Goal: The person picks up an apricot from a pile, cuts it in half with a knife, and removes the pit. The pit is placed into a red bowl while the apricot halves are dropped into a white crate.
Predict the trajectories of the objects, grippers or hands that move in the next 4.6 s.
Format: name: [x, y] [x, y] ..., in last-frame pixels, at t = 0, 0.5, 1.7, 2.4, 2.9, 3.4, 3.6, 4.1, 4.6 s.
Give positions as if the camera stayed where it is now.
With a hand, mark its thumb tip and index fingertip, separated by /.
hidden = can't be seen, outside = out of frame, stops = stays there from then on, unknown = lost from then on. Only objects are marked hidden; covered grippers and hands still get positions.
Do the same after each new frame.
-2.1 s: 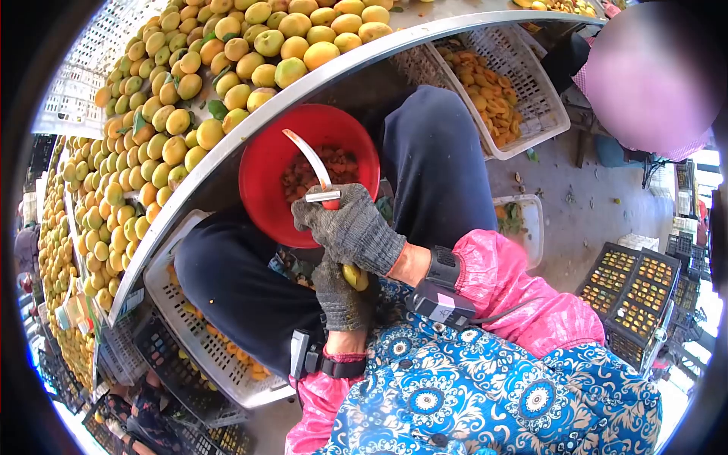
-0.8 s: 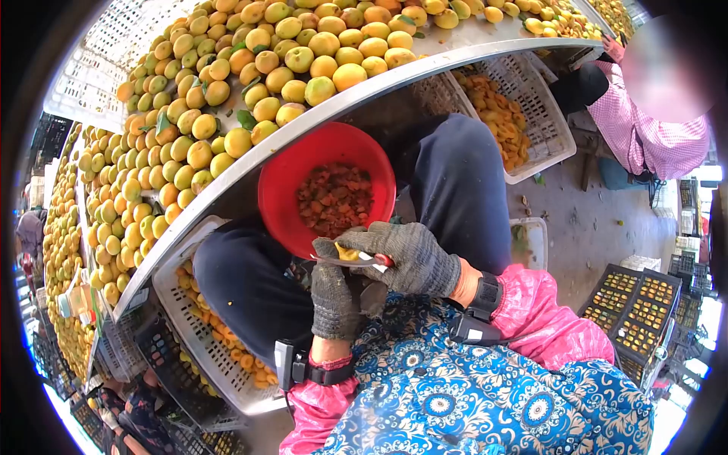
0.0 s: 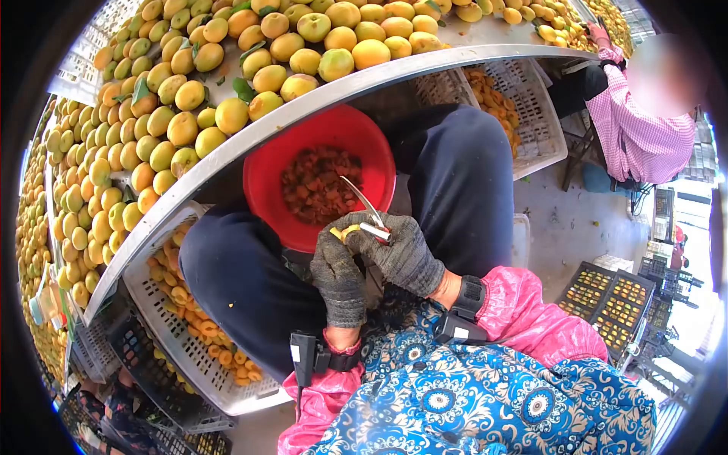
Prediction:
curved knife with red handle: [377, 221] [375, 190] [359, 194] [378, 166] [386, 168] [362, 186] [353, 176] [381, 111] [394, 100]
greenish-yellow apricot: [344, 233] [345, 228] [345, 228] [304, 287] [185, 386] hidden hidden hidden hidden
left hand: [327, 233]/[351, 224] [330, 228]/[339, 220] [328, 223]/[326, 213] [277, 271]/[300, 251] [178, 388]/[174, 376] [174, 384]/[176, 377] [143, 378]/[159, 374] [168, 136]/[158, 110] [176, 122]/[170, 106]
right hand: [349, 239]/[343, 227] [345, 214]/[341, 203] [335, 212]/[339, 210] [352, 185]/[353, 195] [358, 191]/[357, 198] [358, 210]/[351, 208] [353, 205]/[345, 205] [386, 128]/[366, 140] [404, 115]/[375, 124]

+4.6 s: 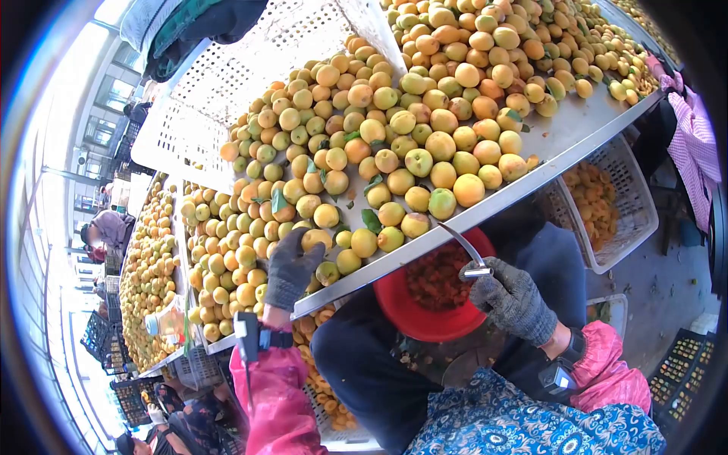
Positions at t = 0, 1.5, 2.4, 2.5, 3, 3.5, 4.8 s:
curved knife with red handle: [477, 260] [467, 355] [470, 349] [471, 358] [466, 346] [454, 381] [392, 329]
yellow-orange apricot: [316, 241] [444, 360] [451, 343] [449, 347] [432, 337] [448, 359] [429, 381]
left hand: [321, 248]/[313, 232] [456, 380]/[451, 341] [464, 361]/[439, 335] [445, 359]/[450, 340] [442, 348]/[426, 327] [436, 352]/[448, 346] [403, 368]/[419, 356]
right hand: [480, 279]/[465, 275] [480, 367]/[477, 346] [466, 363]/[465, 315] [464, 366]/[463, 321] [467, 367]/[461, 328] [455, 384]/[443, 348] [359, 352]/[360, 351]

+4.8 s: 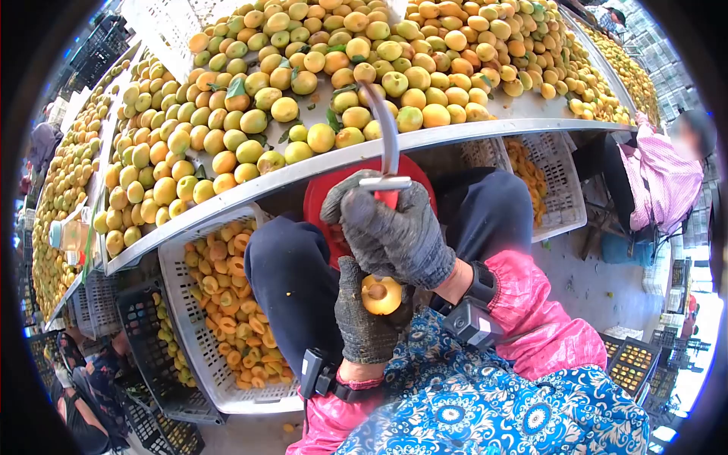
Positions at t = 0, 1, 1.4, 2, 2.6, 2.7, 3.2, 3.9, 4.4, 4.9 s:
curved knife with red handle: [389, 168] [416, 165] [392, 230] [416, 195] [383, 255] [390, 220] [404, 181] [390, 165] [379, 187] [365, 228]
yellow-orange apricot: [381, 295] [378, 244] [374, 231] [378, 258] [312, 301] [231, 306] hidden hidden hidden hidden
orange apricot: [224, 163] [224, 163] [224, 163] [224, 163] [224, 163] [224, 163] hidden hidden [343, 232] [326, 266]
left hand: [358, 269]/[374, 258] [344, 211]/[380, 214] [344, 200]/[377, 211] [354, 234]/[390, 229] [259, 258]/[305, 270] [191, 277]/[228, 278] [211, 171]/[200, 170] [222, 146]/[206, 151] [341, 244]/[327, 225] [321, 280]/[321, 261]
right hand: [342, 194]/[332, 208] [395, 186]/[386, 194] [395, 240]/[387, 215] [418, 221]/[408, 200] [398, 284]/[379, 260] [402, 257]/[392, 235] [410, 209]/[404, 199] [397, 200]/[385, 190] [378, 226]/[369, 206] [371, 258]/[359, 244]

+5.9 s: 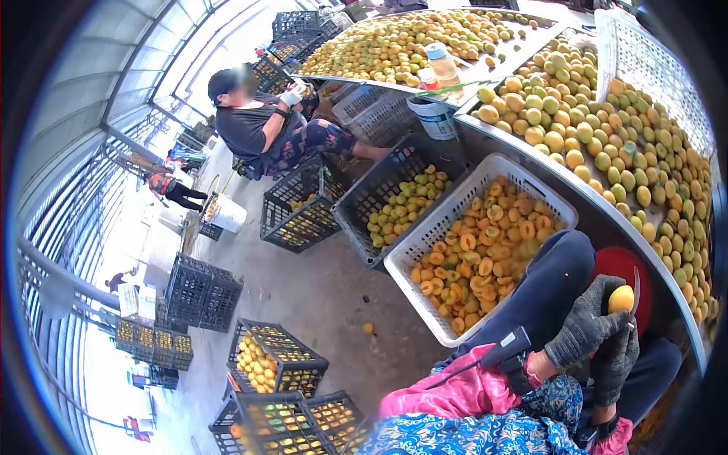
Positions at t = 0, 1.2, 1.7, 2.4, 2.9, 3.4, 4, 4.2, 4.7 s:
curved knife with red handle: [635, 307] [640, 326] [646, 328] [621, 327] [636, 344] [627, 355] [626, 358] [624, 354] [627, 352]
orange apricot: [621, 300] [614, 332] [614, 329] [604, 303] [633, 325] [637, 337] [616, 342] [619, 341] [631, 337]
left hand: [623, 315]/[622, 287] [615, 343]/[620, 309] [610, 349]/[614, 310] [604, 304]/[613, 306] [637, 333]/[636, 322] [642, 349]/[642, 327] [611, 360]/[630, 338] [619, 348]/[637, 333] [638, 343]/[636, 333]
right hand: [627, 326]/[617, 314] [627, 350]/[616, 331] [627, 347]/[621, 332] [607, 347]/[609, 340] [629, 357]/[636, 334] [620, 359]/[624, 343] [621, 371]/[623, 367] [621, 364]/[624, 362] [620, 360]/[629, 347]

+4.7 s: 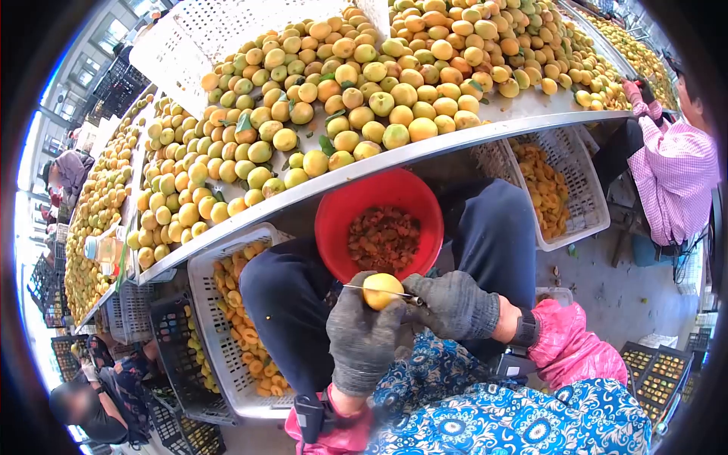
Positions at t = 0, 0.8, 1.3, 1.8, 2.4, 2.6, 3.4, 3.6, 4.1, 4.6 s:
curved knife with red handle: [403, 296] [400, 292] [400, 293] [401, 281] [385, 299] [384, 271] [296, 174] [309, 178] [292, 202] [303, 205]
orange apricot: [382, 291] [384, 288] [385, 292] [369, 288] [376, 293] [376, 279] [364, 298] [343, 303] [334, 299] [344, 288]
left hand: [389, 297]/[381, 282] [397, 295]/[387, 274] [392, 294]/[393, 280] [353, 279]/[372, 279] [348, 278]/[375, 283] [374, 272]/[381, 282] [330, 278]/[356, 266] [319, 276]/[349, 278] [335, 283]/[339, 270] [352, 275]/[347, 261]
right hand: [405, 313]/[401, 287] [407, 308]/[388, 268] [401, 307]/[390, 268] [392, 311]/[386, 257] [376, 315]/[371, 275] [376, 296]/[377, 264] [260, 196]/[261, 203] [286, 207]/[280, 211] [271, 225]/[275, 228] [279, 231]/[283, 225]

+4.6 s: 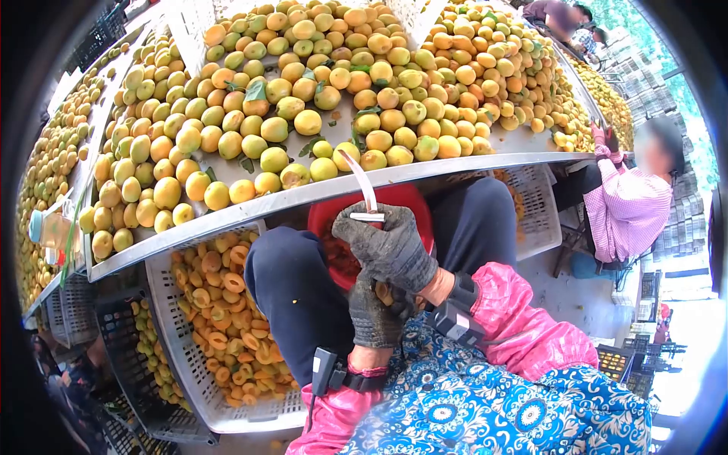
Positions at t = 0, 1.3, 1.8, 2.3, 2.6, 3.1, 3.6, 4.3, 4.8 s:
curved knife with red handle: [371, 205] [433, 168] [424, 216] [401, 214] [410, 228] [429, 217] [407, 219] [430, 202] [455, 193]
orange apricot: [384, 292] [409, 246] [397, 234] [386, 222] [387, 222] [351, 247] hidden hidden hidden
yellow apricot: [307, 122] [307, 122] [307, 122] [307, 122] [307, 122] [307, 122] [307, 122] [327, 142] [344, 161]
left hand: [395, 279]/[387, 264] [402, 227]/[405, 234] [397, 236]/[387, 225] [370, 220]/[366, 208] [371, 223]/[350, 205] [310, 243]/[345, 226] [213, 321]/[213, 310] [316, 136]/[328, 111] [372, 157]/[350, 151]
right hand: [339, 230]/[337, 223] [411, 176]/[397, 182] [384, 226]/[380, 220] [389, 238]/[378, 222] [385, 254]/[378, 229] [399, 237]/[397, 222] [406, 242]/[405, 226] [433, 218]/[429, 210] [458, 219]/[447, 203]

